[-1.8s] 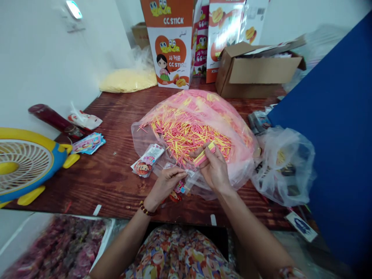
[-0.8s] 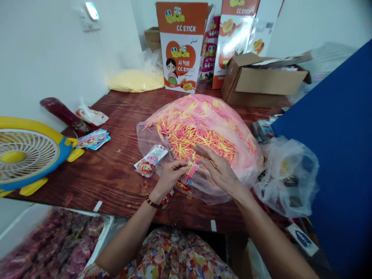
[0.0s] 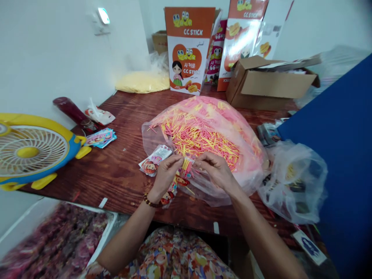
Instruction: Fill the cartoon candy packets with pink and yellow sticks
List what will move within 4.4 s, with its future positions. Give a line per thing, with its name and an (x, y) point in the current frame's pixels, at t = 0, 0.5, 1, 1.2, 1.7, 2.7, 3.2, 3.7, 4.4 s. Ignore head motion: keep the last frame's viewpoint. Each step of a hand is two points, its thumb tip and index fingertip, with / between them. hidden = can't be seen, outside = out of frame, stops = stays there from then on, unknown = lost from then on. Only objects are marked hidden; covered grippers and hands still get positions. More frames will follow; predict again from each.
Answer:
cartoon candy packet: (185, 171) (181, 171) (172, 179) (156, 179) (170, 185) stops
bunch of pink and yellow sticks: (187, 165) (183, 166) (174, 173) (159, 169) (174, 177) stops
left hand: (184, 161)/(186, 160) (186, 174)/(184, 173) (175, 180)/(173, 175) (164, 178)/(162, 173) (168, 182)/(165, 171) (156, 157)/(152, 152) (158, 155)/(154, 150) (153, 151)/(152, 152) (154, 149)/(153, 147)
right hand: (197, 160)/(198, 164) (189, 167)/(190, 167) (185, 172)/(183, 174) (189, 181)/(188, 183) (207, 175)/(204, 175) (234, 154)/(230, 153) unknown

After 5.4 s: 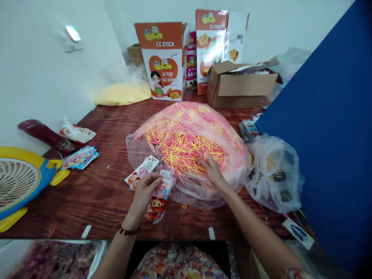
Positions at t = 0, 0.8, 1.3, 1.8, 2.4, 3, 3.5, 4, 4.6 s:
cartoon candy packet: (160, 192) (175, 198) (174, 201) (176, 199) (177, 196) (180, 185) (178, 180) stops
bunch of pink and yellow sticks: (204, 157) (186, 172) (186, 173) (200, 162) (194, 166) (182, 176) (179, 174) stops
left hand: (163, 178)/(162, 178) (181, 185)/(180, 189) (182, 187)/(179, 191) (181, 186)/(183, 189) (180, 184)/(183, 185) (181, 176)/(182, 174) (176, 171)/(179, 170) (184, 179)/(183, 177) (184, 180)/(184, 176)
right hand: (200, 160)/(201, 162) (188, 177)/(187, 179) (188, 178)/(183, 178) (199, 157)/(197, 157) (191, 162)/(187, 164) (185, 169)/(179, 161) (188, 167)/(188, 171) (188, 164)/(189, 165) (187, 169)/(186, 167)

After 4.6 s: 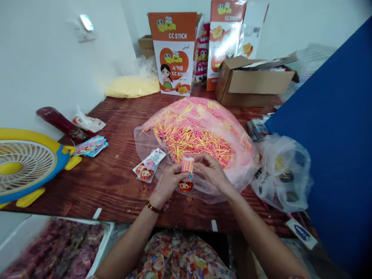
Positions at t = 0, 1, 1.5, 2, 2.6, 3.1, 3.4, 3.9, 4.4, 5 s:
cartoon candy packet: (187, 174) (187, 175) (185, 173) (179, 172) (179, 173) (180, 174) (180, 174) (180, 175) (173, 175) (168, 186)
bunch of pink and yellow sticks: (187, 166) (188, 170) (186, 165) (180, 163) (180, 168) (182, 170) (182, 171) (182, 170) (174, 168) (169, 180)
left hand: (192, 173)/(191, 170) (191, 175)/(191, 174) (190, 174)/(189, 168) (185, 173)/(182, 169) (185, 178)/(184, 175) (185, 179)/(184, 179) (185, 179)/(185, 179) (187, 180)/(187, 176) (176, 176)/(175, 174) (163, 182)/(162, 174)
right hand: (195, 162)/(194, 161) (195, 162)/(194, 165) (208, 135)/(210, 136) (183, 166)/(186, 166) (189, 159)/(188, 157) (189, 158)/(194, 164) (190, 162)/(190, 164) (191, 152)/(192, 154) (198, 154)/(199, 154) (215, 152)/(217, 155)

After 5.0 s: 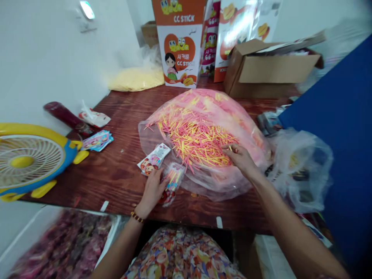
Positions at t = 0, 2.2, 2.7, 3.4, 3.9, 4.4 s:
large plastic bag of candy sticks: (202, 139) (222, 132) (223, 131) (223, 134) (210, 139) (204, 139)
left hand: (167, 178)/(166, 170) (216, 178)/(217, 173) (216, 173)/(216, 172) (215, 186)/(221, 176) (212, 189)/(219, 179) (152, 160)/(150, 155)

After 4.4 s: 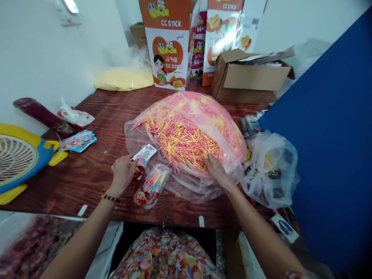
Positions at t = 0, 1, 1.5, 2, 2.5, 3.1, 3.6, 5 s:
cartoon candy packet: (142, 160) (142, 160) (144, 158) (142, 160) (137, 160) (162, 192) (163, 194) (166, 188)
bunch of pink and yellow sticks: hidden (208, 159) (203, 167) (208, 158) (185, 175) (184, 164) (179, 167) (187, 159)
left hand: (136, 160)/(135, 156) (144, 154)/(141, 149) (143, 151)/(143, 151) (140, 148)/(142, 149) (139, 148)/(137, 147) (173, 177)/(168, 180) (173, 180)/(169, 185) (171, 175)/(173, 179)
right hand: (204, 158)/(204, 162) (205, 161)/(204, 161) (206, 173)/(202, 174) (202, 158)/(201, 159) (181, 178)/(179, 179) (180, 167)/(180, 168) (178, 171)/(172, 170) (184, 153)/(182, 153)

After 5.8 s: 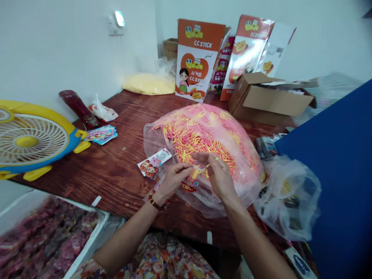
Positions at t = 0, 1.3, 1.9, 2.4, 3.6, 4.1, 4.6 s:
cartoon candy packet: (191, 179) (163, 190) (163, 190) (163, 190) (163, 190) hidden hidden
cartoon candy packet: hidden (159, 159) (159, 159) (159, 159) (163, 175) (175, 199) (177, 195)
bunch of pink and yellow sticks: (195, 171) (169, 183) (169, 183) (169, 183) (169, 183) hidden hidden
bunch of pink and yellow sticks: hidden hidden hidden (216, 168) (196, 183) (198, 174) (209, 170)
left hand: (192, 170)/(194, 169) (158, 159)/(158, 156) (159, 158)/(157, 152) (158, 153)/(156, 151) (168, 165)/(164, 165) (185, 186)/(181, 189) (184, 186)/(182, 190)
right hand: (213, 154)/(202, 155) (218, 178)/(215, 178) (213, 174)/(211, 174) (216, 168)/(215, 173) (195, 184)/(192, 185) (194, 177)/(192, 177) (205, 166)/(202, 168)

